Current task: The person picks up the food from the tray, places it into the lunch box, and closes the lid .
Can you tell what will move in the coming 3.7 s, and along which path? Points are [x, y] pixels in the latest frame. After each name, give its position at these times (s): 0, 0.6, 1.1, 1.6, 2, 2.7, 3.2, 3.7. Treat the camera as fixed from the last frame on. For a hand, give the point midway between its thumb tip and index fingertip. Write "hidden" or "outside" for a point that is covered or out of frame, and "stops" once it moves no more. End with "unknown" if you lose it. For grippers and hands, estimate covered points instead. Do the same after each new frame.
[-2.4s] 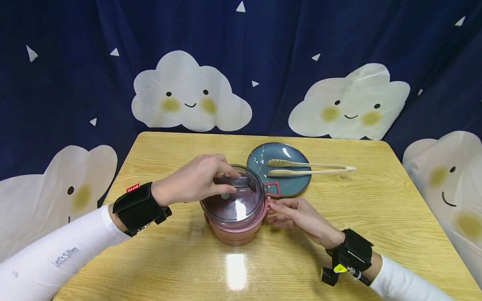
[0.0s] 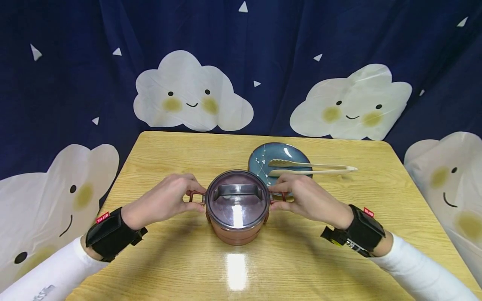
left hand: [208, 203] [211, 203] [210, 202] [211, 203] [209, 200] [210, 192] [215, 196] [216, 196]

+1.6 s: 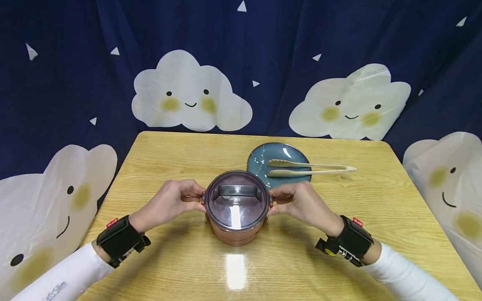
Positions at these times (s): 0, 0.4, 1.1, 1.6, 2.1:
left hand: [210, 203] [208, 200] [209, 193] [213, 197] [215, 197]
right hand: [267, 206] [270, 205] [273, 197] [268, 202] [268, 202]

